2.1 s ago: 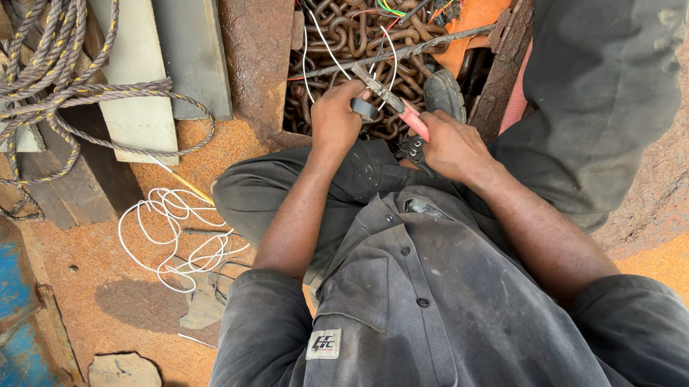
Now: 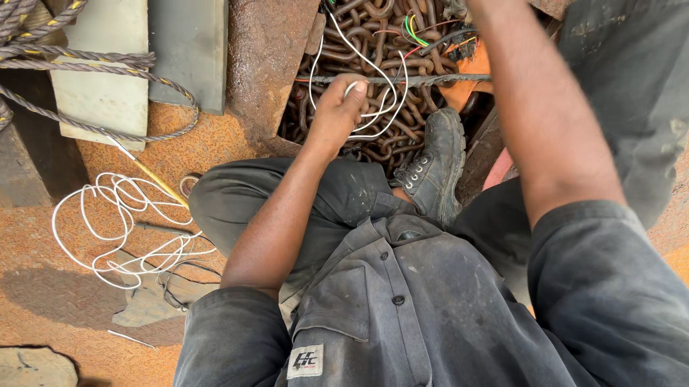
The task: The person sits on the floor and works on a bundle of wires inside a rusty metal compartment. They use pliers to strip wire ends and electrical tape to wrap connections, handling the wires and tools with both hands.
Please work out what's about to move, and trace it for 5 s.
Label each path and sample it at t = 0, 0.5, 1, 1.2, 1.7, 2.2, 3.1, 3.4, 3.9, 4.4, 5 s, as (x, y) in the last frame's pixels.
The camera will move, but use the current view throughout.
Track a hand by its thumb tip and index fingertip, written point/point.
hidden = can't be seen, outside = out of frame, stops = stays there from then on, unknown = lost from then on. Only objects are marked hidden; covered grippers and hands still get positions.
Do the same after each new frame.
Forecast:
white wire with stripped end: (379, 75) (369, 109) (382, 113) (383, 97) (393, 106) (408, 102) (410, 116) (409, 117) (407, 116) (351, 116) (388, 130)
bundle of green, yellow and red wires: (415, 34) (415, 34) (413, 38) (412, 39) (422, 40) (420, 39) (439, 57) (438, 57) (433, 51) (434, 58) (437, 63)
left hand: (369, 88)/(371, 88) (411, 210)/(416, 206) (424, 206)/(432, 203) (409, 156)/(409, 153) (387, 77)/(391, 69) (414, 36)/(413, 35) (419, 61)/(426, 57) (436, 66)/(439, 56) (430, 59)/(432, 64) (420, 97)/(422, 85) (392, 115)/(385, 110)

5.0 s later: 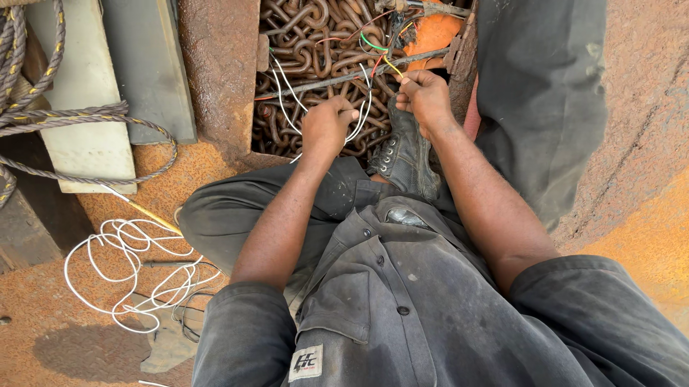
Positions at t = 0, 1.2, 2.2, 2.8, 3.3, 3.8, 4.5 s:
white wire with stripped end: (356, 127) (325, 123) (383, 119) (381, 115) (385, 110) stops
bundle of green, yellow and red wires: (382, 54) (385, 58) (390, 51) (390, 50) (395, 48) (398, 50) (400, 50)
left hand: (356, 112)/(349, 109) (391, 87)/(395, 87) (399, 80)/(402, 82) (400, 77)/(403, 78) (400, 74)/(403, 75) (400, 73)/(405, 75) (402, 75)/(406, 70)
right hand: (402, 83)/(397, 80) (396, 92)/(395, 92) (402, 82)/(409, 80) (401, 89)/(406, 81) (414, 75)/(406, 80) stops

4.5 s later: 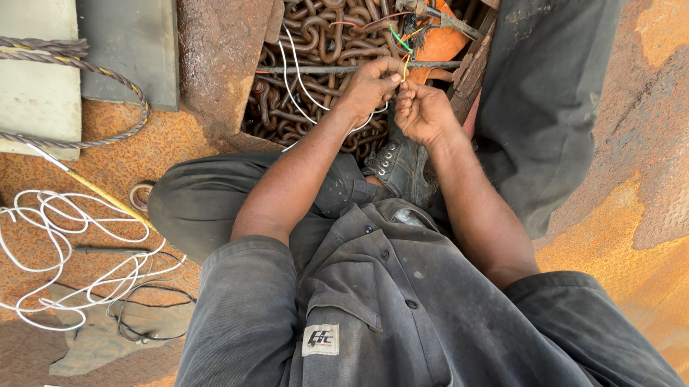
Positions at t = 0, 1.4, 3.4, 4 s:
white wire with stripped end: (380, 110) (379, 114) (360, 124) (367, 108)
bundle of green, yellow and red wires: (406, 51) (408, 49) (397, 44) (399, 32)
left hand: (402, 76)/(407, 72) (400, 73)/(407, 68) (397, 83)/(398, 82) (390, 52)/(396, 48)
right hand: (409, 78)/(400, 84) (405, 78)/(411, 81) outside (480, 123)/(463, 104)

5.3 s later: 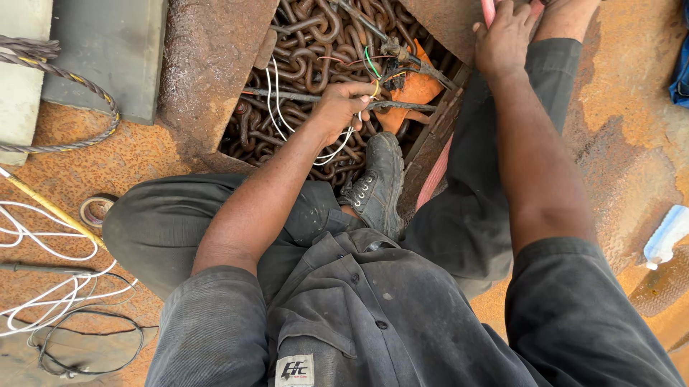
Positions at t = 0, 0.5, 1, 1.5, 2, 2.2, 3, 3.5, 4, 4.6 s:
pink-handled pliers: (488, 11) (525, 35) stops
black electrical tape roll: hidden hidden hidden outside outside (485, 80) (524, 247) (466, 210) hidden hidden
white wire with stripped end: (342, 145) (342, 140) (347, 122) (332, 132) (330, 134) (323, 136) (334, 133) (327, 132) (321, 131) (321, 131)
bundle of green, yellow and red wires: (376, 75) (368, 81) (352, 75) (343, 82) (343, 79) (342, 66) hidden hidden (349, 68) (347, 67)
left hand: (367, 98)/(376, 91) (359, 109)/(355, 101) (349, 139)/(343, 116) outside (412, 15)/outside (460, 117)/(493, 50) (491, 277)/(543, 195) (446, 186)/(482, 167) outside outside
right hand: (476, 31)/(499, 1) (369, 112)/(360, 103) (360, 100)/(350, 97) (351, 106)/(350, 105) (346, 102)/(344, 104) (346, 100)/(342, 104) (359, 89)/(353, 85) (358, 87)/(347, 96) (349, 94)/(345, 98) (347, 92)/(343, 97)

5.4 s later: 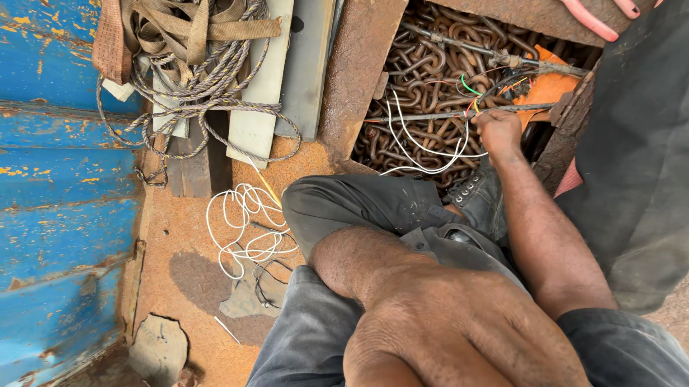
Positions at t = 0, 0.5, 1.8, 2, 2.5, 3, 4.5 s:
black electrical tape roll: hidden hidden hidden (490, 138) (485, 125) (505, 118) (498, 125)
white wire with stripped end: (447, 155) (446, 157) (492, 166) (494, 167) (486, 158) (480, 169) (470, 167)
bundle of green, yellow and red wires: (475, 96) (472, 97) (485, 105) (487, 105) (488, 102) (486, 105) (480, 106)
left hand: outside (457, 352)/(448, 354) (493, 139)/(494, 142) (494, 139)/(495, 142) (479, 125)/(487, 129) (501, 116)/(494, 124) (487, 117)/(485, 125)
right hand: (478, 117)/(474, 120) (475, 116)/(472, 122) (506, 125)/(507, 124) (506, 123)/(505, 128) (506, 123)/(510, 124) (493, 137)/(493, 140) (483, 137)/(485, 140)

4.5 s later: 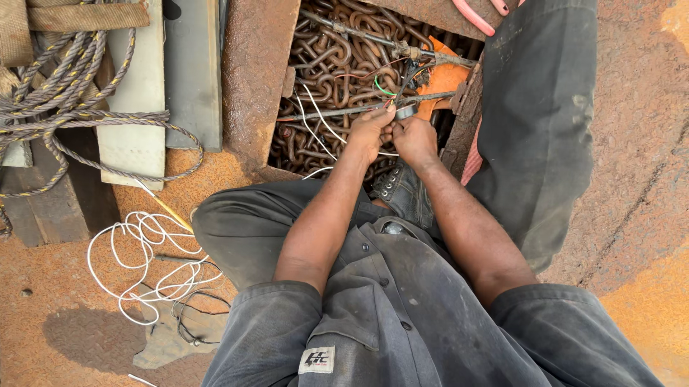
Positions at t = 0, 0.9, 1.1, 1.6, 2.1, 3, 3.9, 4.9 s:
black electrical tape roll: (406, 111) (392, 105) (389, 103) (407, 94) (392, 112) (417, 95) (409, 95) (376, 107)
white wire with stripped end: (386, 154) (393, 138) (390, 139) (393, 139) (391, 142) (398, 132) (389, 137) (374, 137)
bundle of green, yellow and red wires: (388, 94) (387, 80) (382, 76) (387, 78) (390, 81) (398, 67) (393, 66) (387, 71)
left hand: (395, 104)/(394, 112) (404, 85)/(401, 102) (386, 77)/(393, 90) (397, 84)/(399, 89) (406, 91)/(406, 95) (408, 67)/(411, 73) (400, 75)/(401, 76) (395, 87)/(391, 88)
right hand: (394, 124)/(396, 126) (398, 109)/(400, 115) (397, 108)/(399, 108) (399, 107)/(400, 109) (396, 102)/(390, 108) (414, 92)/(411, 92) (400, 88)/(395, 90) (388, 107)/(394, 89)

